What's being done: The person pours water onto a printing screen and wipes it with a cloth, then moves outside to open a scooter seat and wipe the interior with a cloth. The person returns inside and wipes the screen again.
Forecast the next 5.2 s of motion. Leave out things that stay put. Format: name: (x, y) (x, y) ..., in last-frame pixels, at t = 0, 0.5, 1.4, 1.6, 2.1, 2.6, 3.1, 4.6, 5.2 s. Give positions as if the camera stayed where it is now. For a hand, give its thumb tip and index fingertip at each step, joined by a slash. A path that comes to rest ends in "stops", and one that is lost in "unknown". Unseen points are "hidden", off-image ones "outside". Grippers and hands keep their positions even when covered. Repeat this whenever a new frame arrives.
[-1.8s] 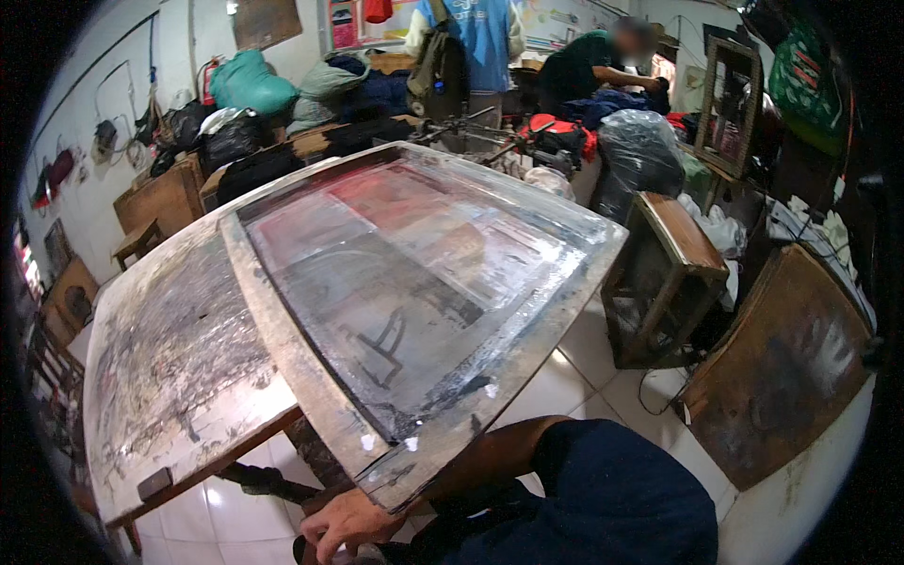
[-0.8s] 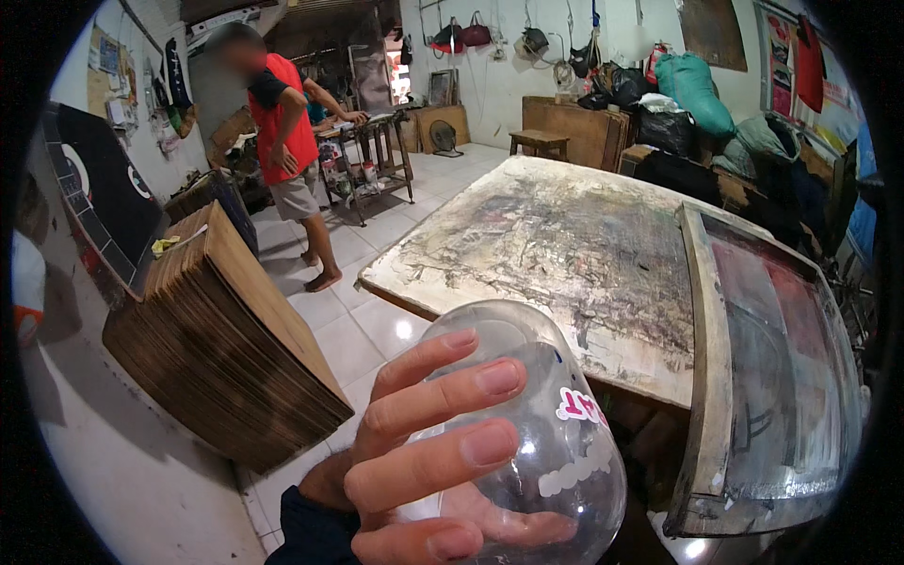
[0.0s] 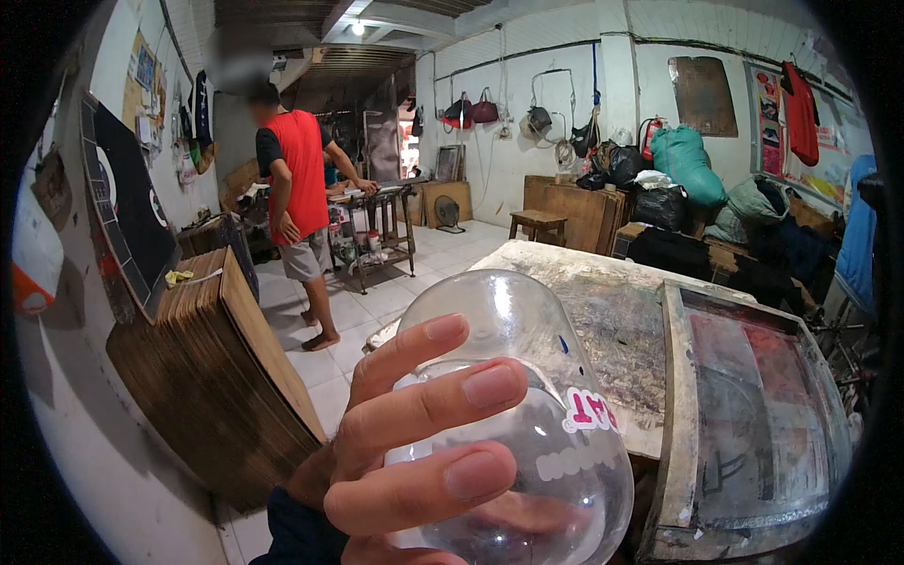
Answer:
wooden screen printing frame: (751, 421) (751, 421) (751, 421) (751, 421) (751, 421) (751, 421) (751, 421) (755, 400) (714, 410)
clear plastic water bottle: (511, 424) (520, 410) (508, 550) (496, 558) (547, 549) (615, 505) hidden hidden hidden
left hand: (552, 520)/outside (587, 462)/outside outside/(517, 523) outside/(515, 539) outside/(556, 523) (538, 488)/(506, 458) (536, 459)/(526, 451) (499, 504)/(494, 527) (500, 484)/(491, 518)
right hand: (550, 528)/(548, 504) (550, 528)/(550, 504) (543, 559)/(535, 531) outside/(508, 547) (565, 535)/(576, 540) (634, 487)/(641, 489) (599, 438)/(606, 442) unknown

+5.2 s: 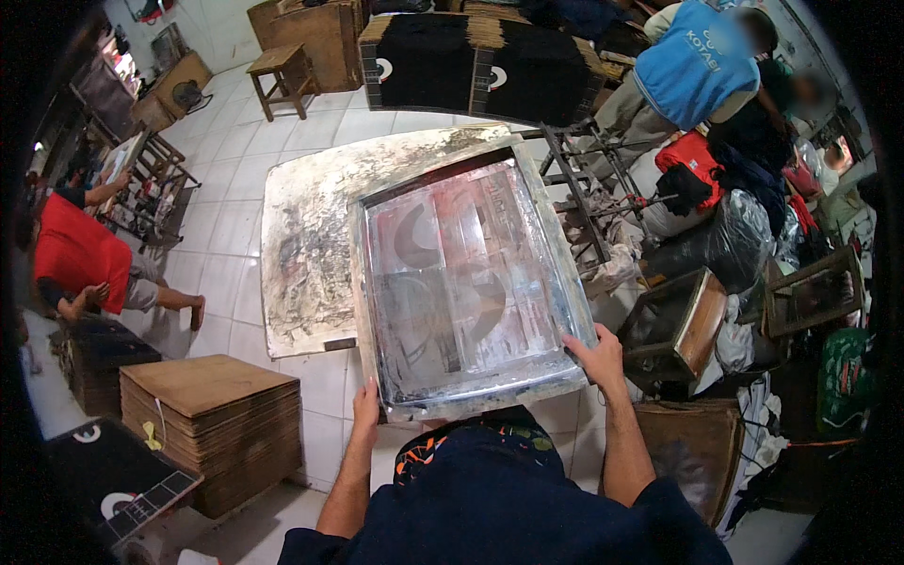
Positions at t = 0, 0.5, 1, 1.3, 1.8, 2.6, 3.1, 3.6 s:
wooden screen printing frame: (463, 280) (449, 265) (448, 271) (454, 271) (463, 268) stops
left hand: (372, 379)/(382, 388) (373, 360)/(381, 369) (380, 363)/(383, 369) (398, 368)/(402, 374) (415, 373)/(420, 379) stops
right hand: (567, 339)/(585, 330) (554, 294)/(564, 286) (458, 247)/(457, 240) (460, 253)/(460, 252) (467, 248)/(469, 251) stops

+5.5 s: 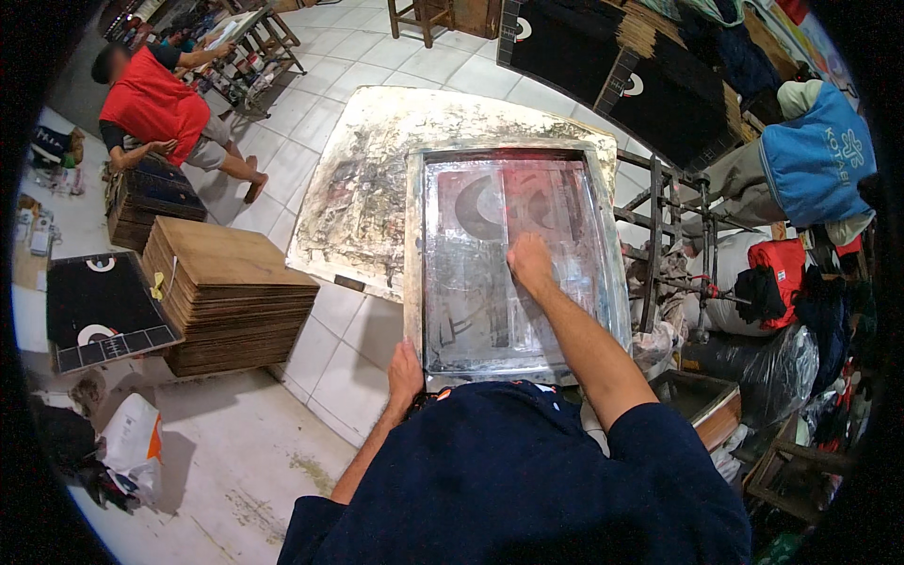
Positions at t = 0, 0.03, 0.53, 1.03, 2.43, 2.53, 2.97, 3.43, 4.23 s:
right hand: (515, 248)/(519, 243) (515, 248)/(519, 242) (515, 250)/(519, 247) (517, 241)/(520, 246) (512, 247)/(515, 247) (511, 247)/(514, 246) (506, 251)/(512, 242) (502, 266)/(503, 263) (498, 283)/(494, 269)

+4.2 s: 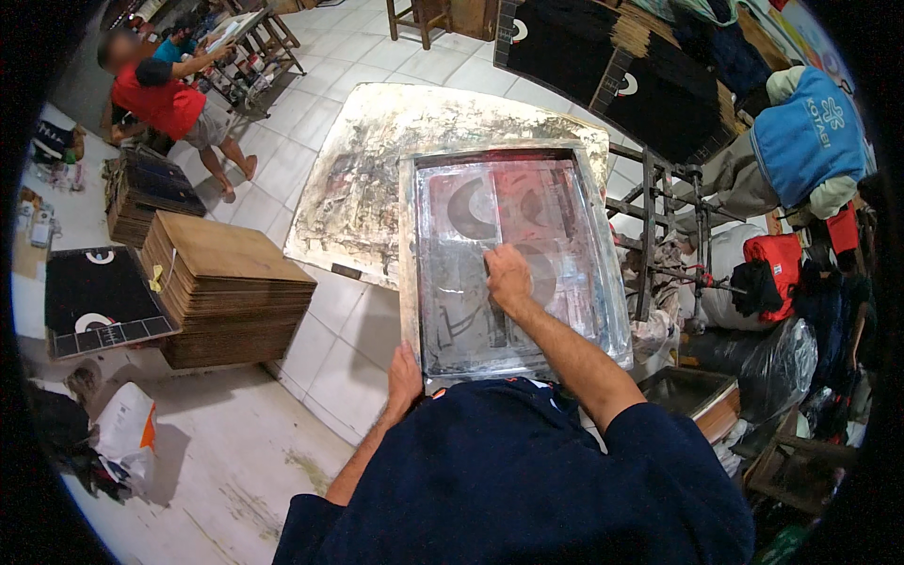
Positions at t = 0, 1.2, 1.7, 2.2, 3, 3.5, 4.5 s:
strip of clear tape: (486, 254) (450, 278) (448, 248) (436, 243) (445, 251) (450, 247) (461, 267)
right hand: (492, 272)/(488, 258) (455, 322)/(445, 301) (461, 244)/(475, 221) (441, 258)/(433, 246) (449, 278)/(439, 264) (440, 270)/(433, 254) (466, 300)/(451, 281)

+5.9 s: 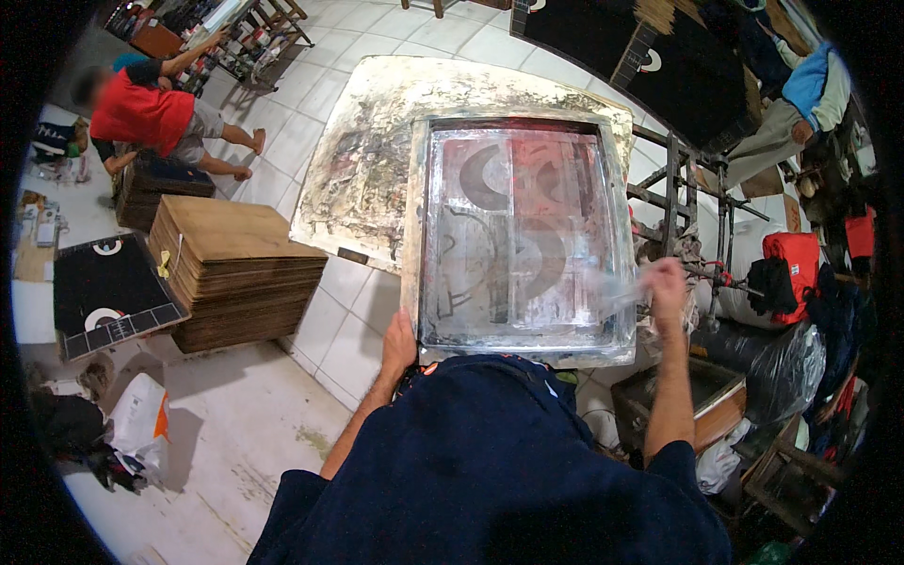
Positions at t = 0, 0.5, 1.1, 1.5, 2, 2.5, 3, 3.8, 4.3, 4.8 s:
left hand: (403, 310)/(406, 315) (400, 306)/(404, 312) (387, 297)/(394, 307) stops
right hand: (649, 274)/(653, 268) (636, 258)/(637, 231) (506, 245)/(516, 236) (512, 240)/(518, 238) (497, 294)/(484, 272) (499, 289)/(486, 267) (509, 257)/(518, 233) (508, 237)/(514, 230) (506, 237)/(512, 235) (515, 226)/(515, 225)

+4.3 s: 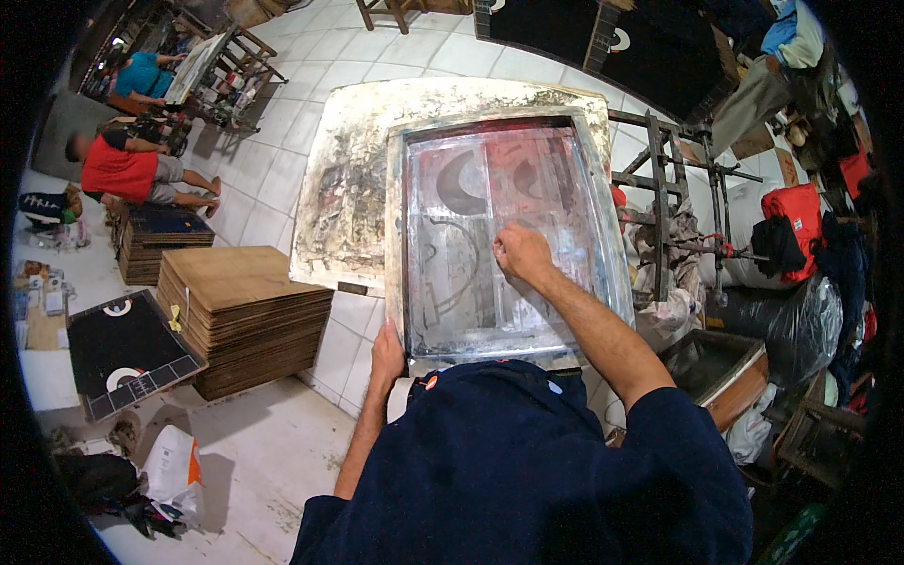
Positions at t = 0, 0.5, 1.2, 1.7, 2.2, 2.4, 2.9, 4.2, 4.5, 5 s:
strip of clear tape: hidden hidden hidden hidden (504, 212) (503, 205) (504, 188) (557, 118) (587, 115) (674, 113)
left hand: (388, 320)/(397, 326) (390, 320)/(398, 325) (390, 321)/(398, 324) (388, 319)/(396, 323) (381, 316)/(390, 323) (379, 314)/(387, 321) (370, 306)/(379, 316) (365, 288)/(372, 304) (368, 288)/(373, 302) (364, 311)/(370, 326)
right hand: (497, 247)/(503, 244) (504, 235)/(505, 233) (512, 229)/(514, 225) (502, 239)/(506, 234) (516, 206)/(522, 206) (515, 196)/(522, 195) (519, 173)/(525, 174) (590, 87)/(595, 86) (620, 84)/(625, 84) (738, 102)/(739, 105)

